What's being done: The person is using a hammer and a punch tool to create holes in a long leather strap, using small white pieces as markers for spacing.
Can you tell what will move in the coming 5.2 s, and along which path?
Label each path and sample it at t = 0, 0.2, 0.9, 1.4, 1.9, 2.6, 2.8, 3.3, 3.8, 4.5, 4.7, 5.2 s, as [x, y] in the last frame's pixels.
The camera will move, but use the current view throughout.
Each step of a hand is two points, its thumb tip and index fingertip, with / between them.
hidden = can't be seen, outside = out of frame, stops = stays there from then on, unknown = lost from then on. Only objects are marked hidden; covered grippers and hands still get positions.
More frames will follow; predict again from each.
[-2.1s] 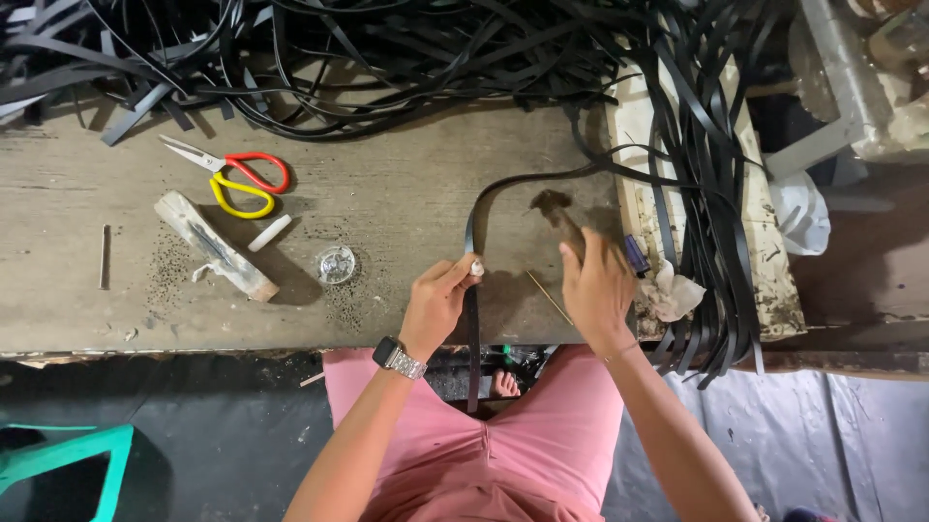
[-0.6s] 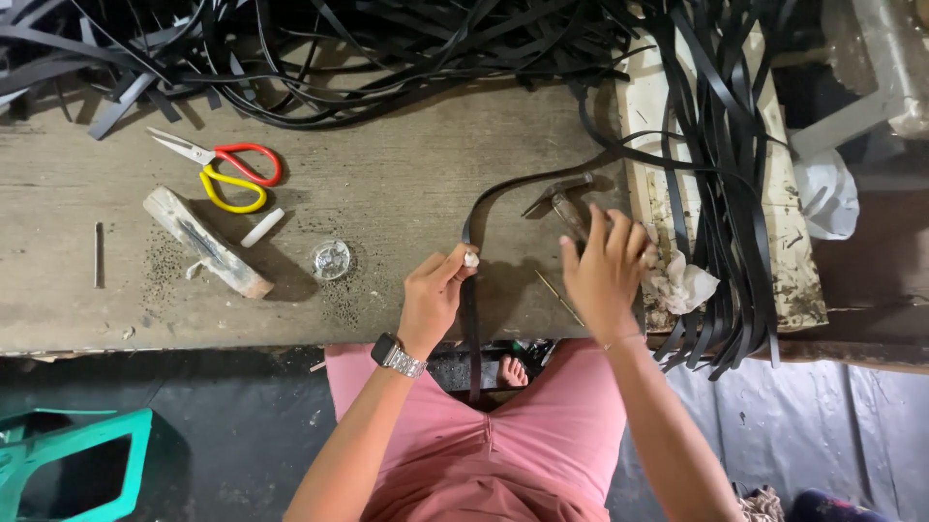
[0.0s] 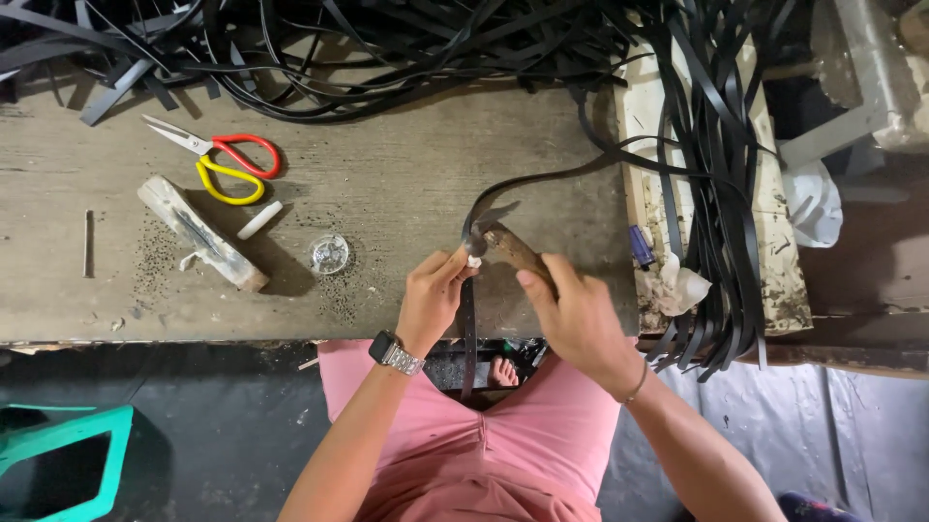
wooden-handled hammer: [518, 252] [554, 257] [574, 225] [574, 225] [574, 225] [572, 219] [569, 231] [555, 255] [584, 226] stops
white-wrapped metal punch: [473, 262] [473, 260] [471, 259] [444, 243] [454, 245] [466, 253] [470, 255] [473, 256] [470, 259] [434, 233] [448, 238] [455, 240]
left hand: [470, 263]/[478, 245] [471, 262]/[477, 242] [470, 262]/[475, 243] [446, 244]/[442, 226] [456, 248]/[455, 229] [460, 256]/[471, 237] [460, 258]/[472, 239] [466, 258]/[476, 237] [467, 262]/[476, 242] [431, 236]/[436, 220] [448, 242]/[442, 222] [456, 245]/[456, 225]
right hand: [512, 281]/[530, 268] [541, 290]/[551, 279] [497, 274]/[512, 234] [463, 297]/[469, 253] [466, 300]/[470, 254] [574, 243]/[590, 228] [565, 255]/[576, 253] [543, 293]/[543, 277] [582, 247]/[597, 229] [455, 299]/[469, 246] stops

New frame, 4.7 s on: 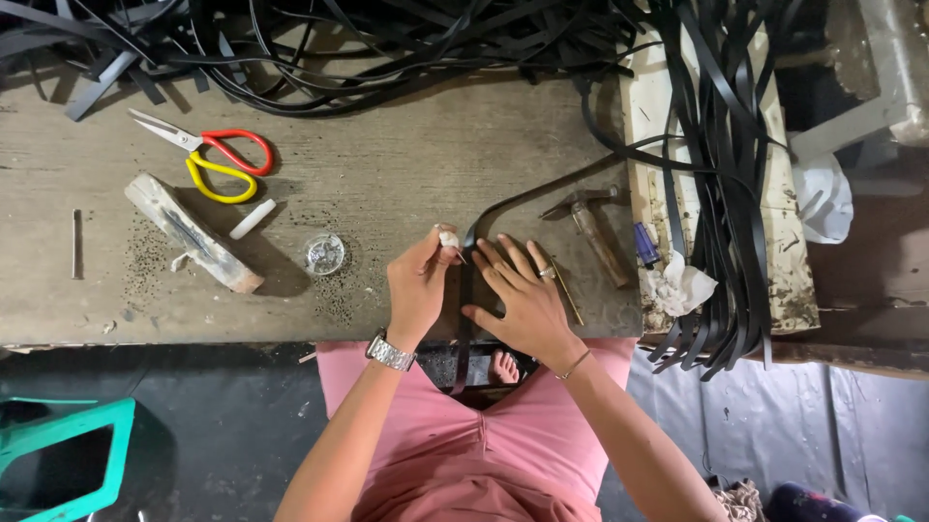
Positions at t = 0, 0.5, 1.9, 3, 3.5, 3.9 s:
wooden-handled hammer: [592, 232] [592, 232] [529, 247] [592, 240] stops
white-wrapped metal punch: [450, 241] [457, 243] [474, 255] [419, 230] [459, 316] [434, 289]
left hand: [450, 245]/[444, 224] [458, 247]/[458, 227] [474, 258]/[478, 239] [422, 237]/[435, 230] [472, 313]/[461, 306] [442, 291]/[443, 286]
right hand: [458, 307]/[472, 251] [459, 309]/[472, 252] [525, 277]/[537, 255] [452, 306]/[475, 243] [472, 292]/[473, 251] [464, 325]/[472, 312]

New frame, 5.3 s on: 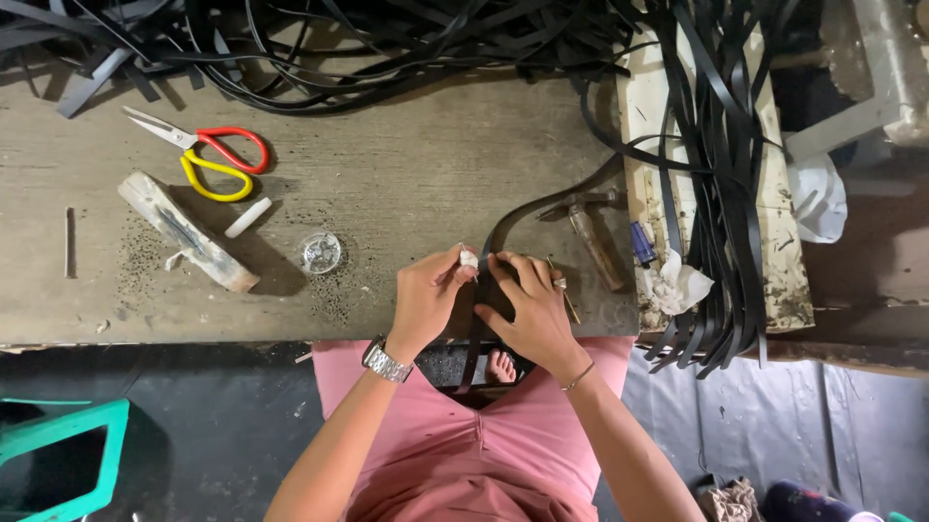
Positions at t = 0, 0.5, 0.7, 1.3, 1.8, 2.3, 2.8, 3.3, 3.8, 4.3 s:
wooden-handled hammer: [588, 233] [588, 233] [588, 233] [585, 223] [534, 277] [559, 260] [582, 242] stops
white-wrapped metal punch: [469, 261] [473, 255] [476, 257] [490, 269] [491, 273] [490, 269] [483, 261] [448, 289] [445, 275] [454, 275]
long black leather strap: [505, 222] [504, 219] [505, 220] [507, 218] [506, 219] [506, 215] [509, 214] [499, 222] [536, 228] [524, 229]
left hand: [474, 267]/[470, 248] [478, 259]/[478, 242] [482, 261]/[480, 241] [494, 275]/[499, 259] [490, 271]/[497, 258] [491, 271]/[496, 254] [477, 262]/[483, 252] [451, 285]/[457, 281] [450, 274]/[453, 264] [456, 278]/[459, 264]
right hand: [476, 307]/[488, 259] [476, 308]/[487, 259] [476, 305]/[488, 259] [572, 255]/[597, 230] [543, 301]/[560, 311] [557, 282]/[570, 268] [477, 302]/[493, 265] [472, 301]/[488, 262] [502, 295]/[507, 274] [504, 300]/[507, 285]

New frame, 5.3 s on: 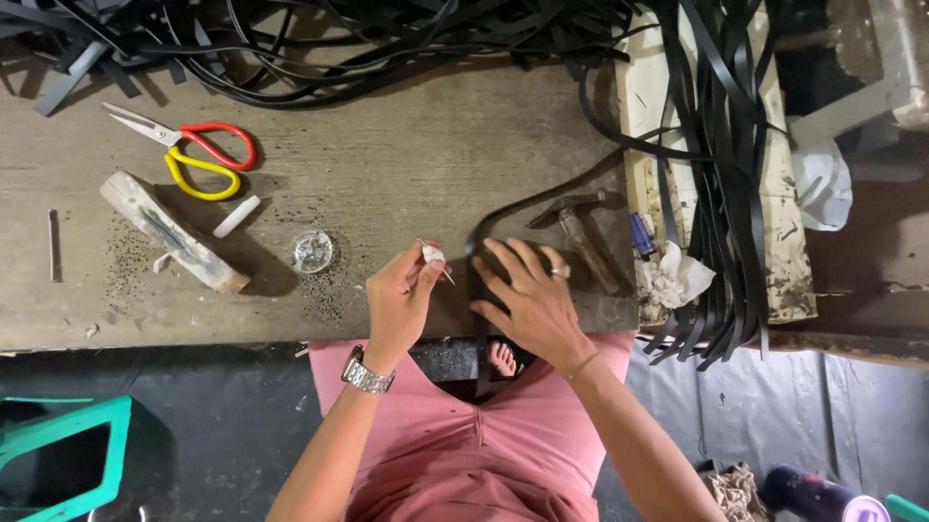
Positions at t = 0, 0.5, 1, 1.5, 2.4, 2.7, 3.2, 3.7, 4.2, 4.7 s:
wooden-handled hammer: [582, 238] [582, 238] [582, 238] [582, 236] [559, 237] [578, 241] stops
white-wrapped metal punch: [434, 258] [433, 255] [449, 268] [461, 274] [461, 278] [452, 273] [398, 249] [418, 251] stops
long black leather strap: [489, 218] [462, 213] [465, 210] [470, 215] [474, 219] [469, 214] [461, 215] [492, 217] [496, 222] [510, 212]
left hand: [438, 259]/[440, 243] [436, 258]/[435, 242] [454, 269]/[456, 253] [463, 273]/[469, 260] [460, 277]/[469, 261] [460, 277]/[464, 262] [400, 247]/[400, 232] [431, 252]/[412, 232] [466, 273]/[474, 281] [498, 239]/[512, 242]
right hand: [469, 300]/[474, 262] [447, 299]/[451, 252] [465, 285]/[467, 246] [571, 252]/[591, 253] [555, 253]/[572, 233] [518, 272]/[530, 237] [450, 304]/[460, 272] [500, 303]/[494, 279] [504, 304]/[492, 286] [522, 309]/[510, 296]

